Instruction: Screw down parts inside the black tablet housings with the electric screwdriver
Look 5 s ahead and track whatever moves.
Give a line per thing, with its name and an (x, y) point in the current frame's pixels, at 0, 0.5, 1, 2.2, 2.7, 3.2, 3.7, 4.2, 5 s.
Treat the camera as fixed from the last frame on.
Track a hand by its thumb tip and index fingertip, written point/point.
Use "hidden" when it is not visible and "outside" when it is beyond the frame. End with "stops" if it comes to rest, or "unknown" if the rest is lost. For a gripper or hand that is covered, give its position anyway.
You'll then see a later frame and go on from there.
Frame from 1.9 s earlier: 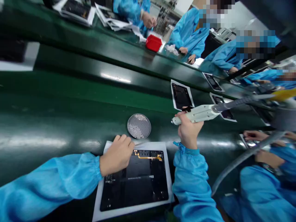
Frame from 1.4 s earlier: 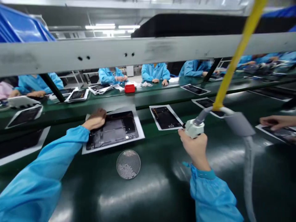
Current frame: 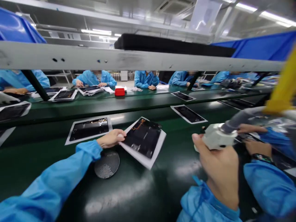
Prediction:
white electric screwdriver: (217, 136) (144, 135) (122, 144) (111, 147) (114, 152) (120, 165) (121, 168) (115, 170) (110, 145)
black tablet housing on white sheet: (143, 139) outside outside stops
left hand: (129, 137)/(127, 137) (86, 204)/(92, 205) (101, 173)/(100, 178) (101, 195)/(100, 198) (105, 191)/(108, 194) (111, 192)/(111, 193) (110, 205)/(112, 199) (109, 205)/(109, 207) (108, 205)/(113, 197)
right hand: (192, 134)/(199, 134) (133, 139)/(137, 131) (110, 149)/(113, 143) (101, 154)/(102, 150) (107, 159)/(105, 152) (107, 171)/(108, 164) (107, 175)/(109, 168) (104, 178)/(104, 173) (98, 153)/(101, 148)

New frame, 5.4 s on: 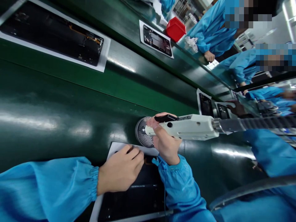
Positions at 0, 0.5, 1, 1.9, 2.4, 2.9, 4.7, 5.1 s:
white electric screwdriver: (185, 128) (225, 167) (198, 171) (197, 177) (234, 139) hidden outside (194, 125)
black tablet housing on white sheet: (134, 187) (134, 187) (134, 187) (134, 187) (135, 180) (137, 100) (115, 70) (115, 70)
black tablet housing on white sheet: (205, 105) (205, 105) (205, 105) (205, 105) (205, 105) (205, 105) hidden (137, 188)
left hand: (139, 169)/(142, 159) (140, 167)/(139, 160) (141, 167)/(138, 162) (139, 166)/(139, 159) (133, 151)/(135, 150) (150, 77)/(148, 77) unknown
right hand: (154, 122)/(158, 117) (174, 150)/(182, 142) (160, 158)/(164, 152) (157, 160)/(161, 155) (208, 128)/(212, 126) unknown

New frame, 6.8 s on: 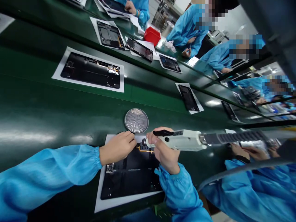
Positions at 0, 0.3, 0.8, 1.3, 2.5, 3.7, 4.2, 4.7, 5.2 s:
white electric screwdriver: (178, 140) (177, 140) (177, 143) (172, 142) (175, 145) (159, 111) (158, 111) (157, 111) (156, 111)
left hand: (131, 143)/(130, 146) (135, 143)/(134, 144) (134, 151)/(131, 151) (135, 154)/(133, 152) (136, 154)/(133, 153) (138, 160)/(139, 147) stops
right hand: (153, 137)/(156, 131) (153, 136)/(157, 131) (151, 139)/(152, 133) (148, 139)/(151, 133) (149, 141)/(151, 135) (138, 111)/(140, 106) stops

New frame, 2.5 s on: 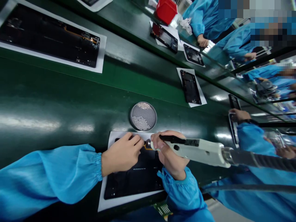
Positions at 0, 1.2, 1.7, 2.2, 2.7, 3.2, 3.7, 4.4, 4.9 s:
white electric screwdriver: (192, 150) (175, 107) (174, 107) (172, 107) (169, 107) (170, 108) (193, 151) (186, 150) (246, 117)
left hand: (141, 151)/(137, 149) (143, 157)/(144, 143) (143, 159)/(144, 145) (142, 159)/(144, 144) (142, 157)/(144, 144) (142, 157)/(144, 144) (142, 155)/(140, 146) (141, 155)/(140, 147) (132, 138)/(133, 137)
right hand: (159, 141)/(162, 135) (147, 105)/(151, 100) (146, 106)/(149, 102) (146, 106)/(148, 102) (145, 105)/(149, 101) (147, 105)/(151, 101) (159, 142)/(162, 136) (154, 141)/(157, 138) (205, 108)/(217, 104)

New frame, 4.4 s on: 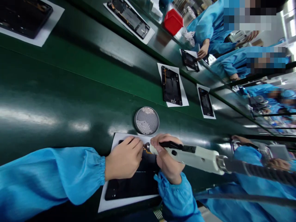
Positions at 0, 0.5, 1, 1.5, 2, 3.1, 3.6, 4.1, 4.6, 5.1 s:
white electric screwdriver: (189, 156) (244, 129) (252, 130) (231, 122) (235, 121) outside (209, 116) (177, 111) (175, 113) (215, 158)
black tablet housing on white sheet: (134, 173) (140, 173) (141, 146) (70, 39) stops
black tablet housing on white sheet: (172, 86) (172, 86) (172, 86) (172, 86) (174, 81) (158, 172) (137, 172) stops
left hand: (142, 159)/(141, 150) (134, 140)/(135, 140) (126, 116)/(130, 115) (145, 80)/(142, 75) (151, 96)/(149, 92) (141, 149)/(147, 146) (128, 142)/(129, 145) (132, 143)/(131, 146) (132, 143)/(131, 147) (136, 144)/(137, 146)
right hand: (157, 145)/(161, 143) (207, 118)/(218, 115) (227, 120)/(230, 121) (220, 116)/(215, 117) (223, 118)/(217, 118) (285, 144)/outside (170, 111)/(178, 103) (150, 111)/(154, 105) (149, 111)/(153, 105) (175, 146)/(183, 139)

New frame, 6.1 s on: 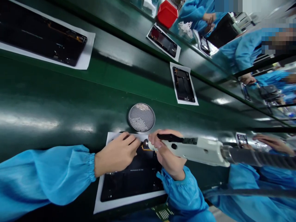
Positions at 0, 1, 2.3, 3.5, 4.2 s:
white electric screwdriver: (191, 150) (188, 150) (168, 108) (186, 150) (184, 153)
left hand: (137, 151)/(136, 149) (139, 152)/(135, 150) (137, 157)/(141, 146) (136, 152)/(137, 146) (137, 153)/(138, 146)
right hand: (156, 142)/(160, 134) (152, 143)/(156, 138) (140, 109)/(142, 104) (153, 143)/(155, 135) (149, 144)/(151, 140)

